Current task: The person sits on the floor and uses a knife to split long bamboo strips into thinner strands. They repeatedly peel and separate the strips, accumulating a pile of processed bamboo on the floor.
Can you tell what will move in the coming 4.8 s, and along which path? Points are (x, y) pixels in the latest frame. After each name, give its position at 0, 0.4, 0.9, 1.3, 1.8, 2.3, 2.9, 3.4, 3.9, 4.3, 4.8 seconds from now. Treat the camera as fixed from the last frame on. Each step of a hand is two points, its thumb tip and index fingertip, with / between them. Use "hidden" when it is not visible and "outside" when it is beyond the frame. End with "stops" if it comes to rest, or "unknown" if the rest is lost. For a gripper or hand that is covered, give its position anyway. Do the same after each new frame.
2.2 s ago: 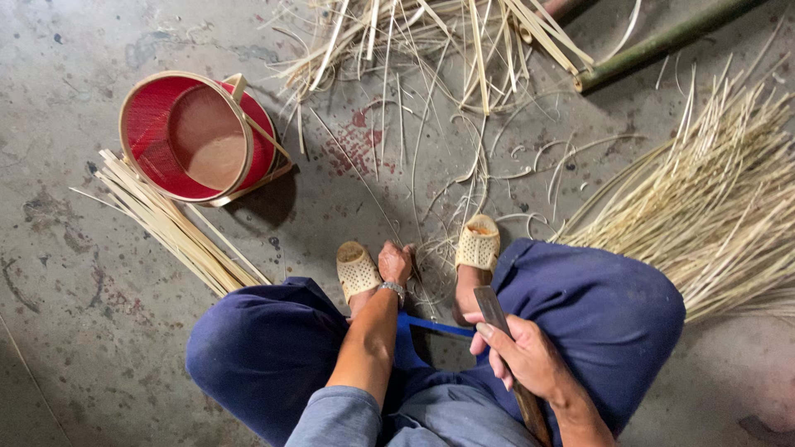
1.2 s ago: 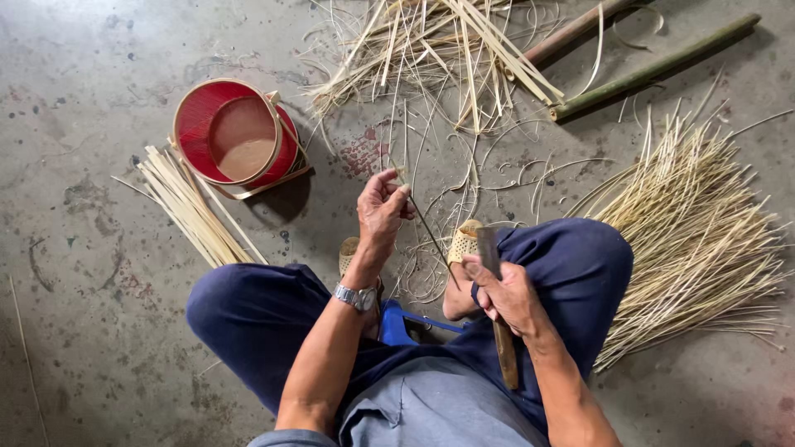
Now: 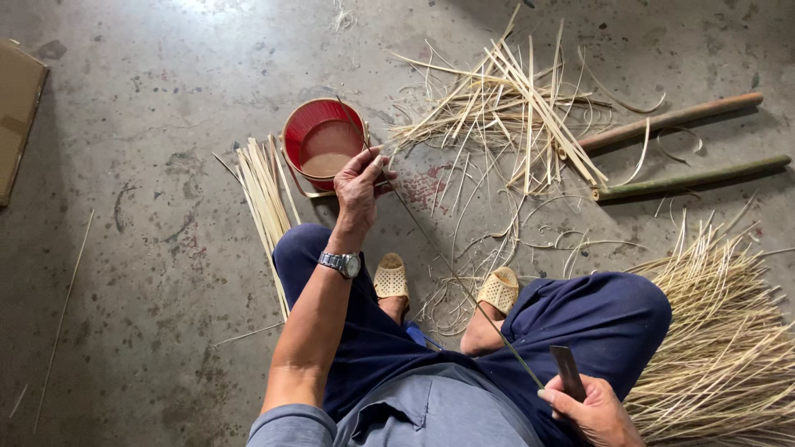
knife with wooden handle: (575, 391) (575, 377) (611, 379) (605, 373) (577, 394) (573, 394) (573, 417) (563, 423) (551, 416) (571, 399) (576, 387)
long bamboo strip: (441, 255) (470, 287) (450, 278) (474, 285) (494, 314) (491, 314) (484, 316) (479, 319) (464, 320) (483, 341) (488, 337)
left hand: (377, 159)/(379, 148) (452, 225)/(472, 198) (541, 345)/(550, 330) (540, 335)/(559, 322) (540, 377)/(549, 354) (540, 379)/(545, 358) (532, 396)/(544, 374) (531, 396)/(541, 375) (528, 386)/(539, 370) (514, 368)/(521, 348) (504, 362)/(517, 330)
right hand: (546, 396)/(549, 396) (546, 379)/(547, 384) (575, 355)/(571, 356) (618, 352)/(576, 330) (561, 396)/(557, 374) (554, 396)/(550, 375) (552, 423)/(551, 377) (554, 432)/(550, 395) (552, 425)/(551, 403) (549, 403)/(549, 380) (549, 386)/(541, 374)

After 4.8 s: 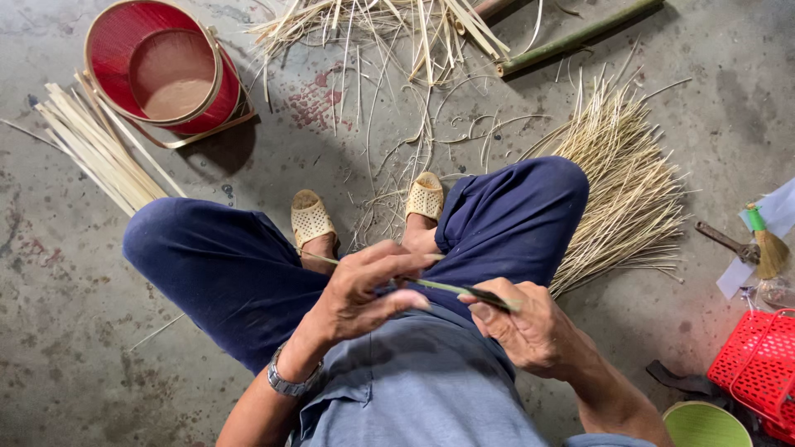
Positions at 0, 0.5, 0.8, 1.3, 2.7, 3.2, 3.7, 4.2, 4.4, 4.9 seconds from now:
knife with wooden handle: (499, 302) (506, 317) (494, 311) (497, 313) (501, 316) (508, 300) (485, 300) (493, 297) (488, 296) (478, 296)
long bamboo strip: (404, 279) (397, 274) (410, 279) (446, 295) (472, 303) (484, 294) (524, 306) (572, 312) (575, 317) (587, 317)
thin green bamboo strand: hidden hidden (531, 319) (560, 323) (622, 325) (634, 311) (619, 287) (607, 296) stops
left hand: (425, 303)/(432, 266) (429, 294)/(434, 276) (454, 306)/(462, 272) (435, 296)/(443, 278) (422, 296)/(425, 278) (402, 288)/(405, 254) (437, 295)/(441, 277) (399, 283)/(400, 262) (398, 286)/(398, 268) (420, 301)/(420, 268)
right hand: (474, 309)/(464, 299) (483, 313)/(478, 297) (472, 311)/(470, 297) (469, 314)/(465, 298) (474, 314)/(469, 299) (489, 305)/(483, 294) (466, 307)/(461, 294) (476, 304)/(471, 293) (468, 303)/(463, 290) (459, 305)/(454, 292)

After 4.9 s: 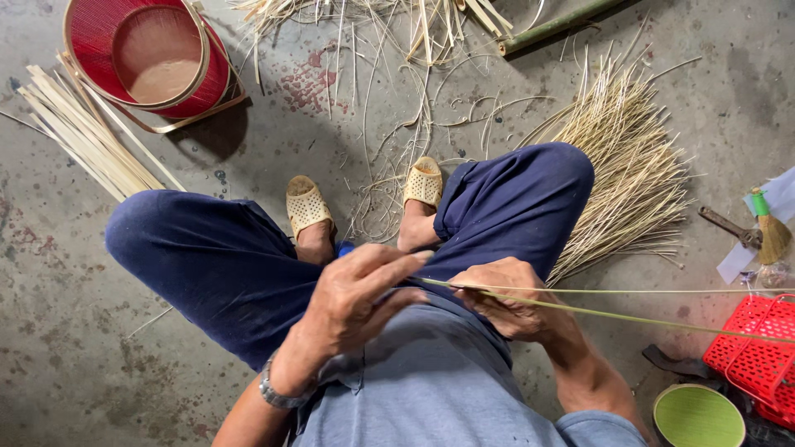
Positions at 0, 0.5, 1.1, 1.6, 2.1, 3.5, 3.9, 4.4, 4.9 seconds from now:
knife with wooden handle: (478, 289) (465, 291) (430, 293) (422, 288) (430, 290) (453, 259) (457, 259) (487, 270) (578, 272)
long bamboo strip: (590, 312) (601, 313) (503, 269) (487, 246) (463, 210) (390, 181) (391, 166) (368, 170) (555, 182)
thin green bamboo strand: (609, 291) (595, 277) (566, 205) (535, 208) (512, 125) hidden hidden hidden (633, 103)
left hand: (418, 296)/(418, 263) (422, 291)/(424, 274) (481, 271)/(502, 251) (479, 264)/(492, 254) (459, 217)/(469, 207) (361, 125)/(365, 117) (353, 122)/(360, 109) (325, 114)/(329, 100) (396, 128)/(405, 127)
right hand: (459, 298)/(454, 286) (451, 302)/(444, 289) (446, 311)/(423, 300) (443, 301)/(425, 295) (431, 303)/(415, 301) (414, 243)/(406, 241) (419, 235)/(411, 233) (448, 256)/(443, 255) (565, 240)/(559, 237)

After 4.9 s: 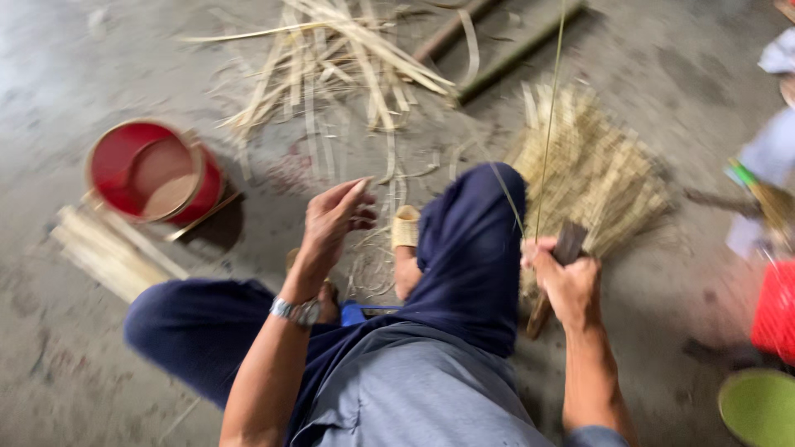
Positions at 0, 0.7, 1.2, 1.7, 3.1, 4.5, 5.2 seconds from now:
knife with wooden handle: (555, 276) (576, 271) (485, 279) (490, 294) (527, 300) (486, 343) (486, 346)
long bamboo strip: (509, 199) (465, 228) (428, 253) (422, 249) (349, 228) (383, 294) (381, 297)
left hand: (358, 186)/(369, 183) (363, 228)/(367, 217) (400, 221)/(406, 208) (377, 215)/(387, 209) (463, 300)/(474, 274) (457, 341)/(457, 318) (456, 343)/(454, 323)
right hand: (533, 248)/(529, 247) (571, 236)/(563, 243) (452, 289)/(448, 282) (455, 280)/(451, 279) (494, 292)/(489, 290) (493, 357)/(480, 332) (485, 361)/(465, 335)

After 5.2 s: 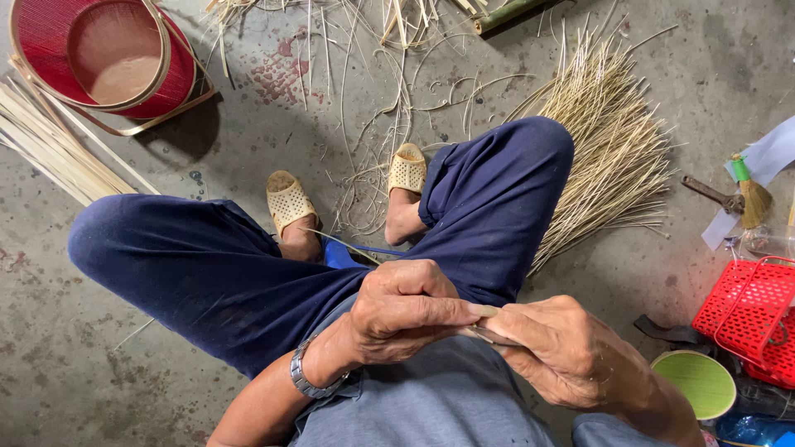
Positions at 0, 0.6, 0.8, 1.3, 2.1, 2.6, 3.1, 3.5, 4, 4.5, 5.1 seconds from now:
knife with wooden handle: (499, 337) (498, 355) (498, 358) (497, 334) (504, 327) (505, 326) (510, 322) (540, 319) (531, 312) (502, 331) (500, 331)
long bamboo strip: (385, 266) (379, 275) (379, 278) (379, 281) (391, 269) (393, 266) (367, 252) (368, 252) (370, 259) (382, 263) (380, 262)
left hand: (470, 331)/(475, 312) (471, 347)/(471, 326) (462, 352)/(466, 334) (457, 329)/(463, 282) (454, 319)/(457, 255) (458, 322)/(465, 262) (459, 307)/(466, 287) (458, 307)/(463, 287) (469, 313)/(476, 289) (466, 324)/(471, 303) (465, 323)/(464, 303)
right hand: (493, 350)/(480, 323) (504, 370)/(491, 335) (505, 373)/(487, 338) (492, 346)/(481, 311) (487, 340)/(477, 319) (489, 340)/(480, 321) (488, 333)/(487, 298) (506, 318)/(499, 293) (505, 318)/(493, 296) (493, 337)/(481, 312) (490, 337)/(481, 316)

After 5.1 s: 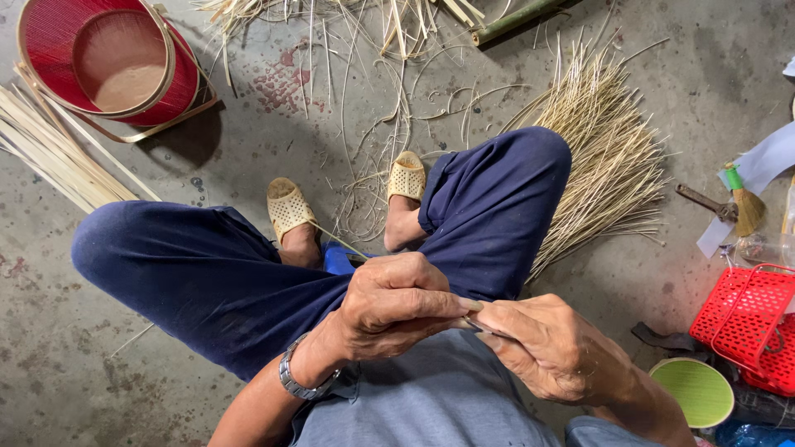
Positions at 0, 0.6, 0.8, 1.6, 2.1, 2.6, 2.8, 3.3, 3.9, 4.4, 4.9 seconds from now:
knife with wooden handle: (497, 332) (493, 332) (491, 332) (489, 326) (496, 324) (498, 323) (497, 320) (500, 319) (505, 312) (539, 285) (506, 249)
long bamboo strip: (379, 264) (378, 268) (378, 271) (384, 277) (404, 288) (385, 279) (377, 273) (366, 261) (404, 257) (371, 198) (191, 302)
left hand: (463, 324)/(462, 304) (465, 329)/(461, 309) (464, 328)/(459, 309) (446, 315)/(449, 296) (441, 319)/(445, 284) (439, 316)/(438, 294) (444, 311)/(439, 294) (435, 311)/(442, 294) (440, 274)/(445, 255) (482, 226)/(511, 207) (309, 117)/(313, 102)
right hand: (487, 338)/(478, 317) (490, 341)/(483, 321) (487, 346)/(478, 320) (480, 335)/(476, 317) (478, 330)/(477, 316) (480, 333)/(476, 313) (472, 327)/(468, 306) (470, 331)/(458, 308) (482, 283)/(461, 274) (543, 232)/(514, 213) (517, 191)/(471, 126)

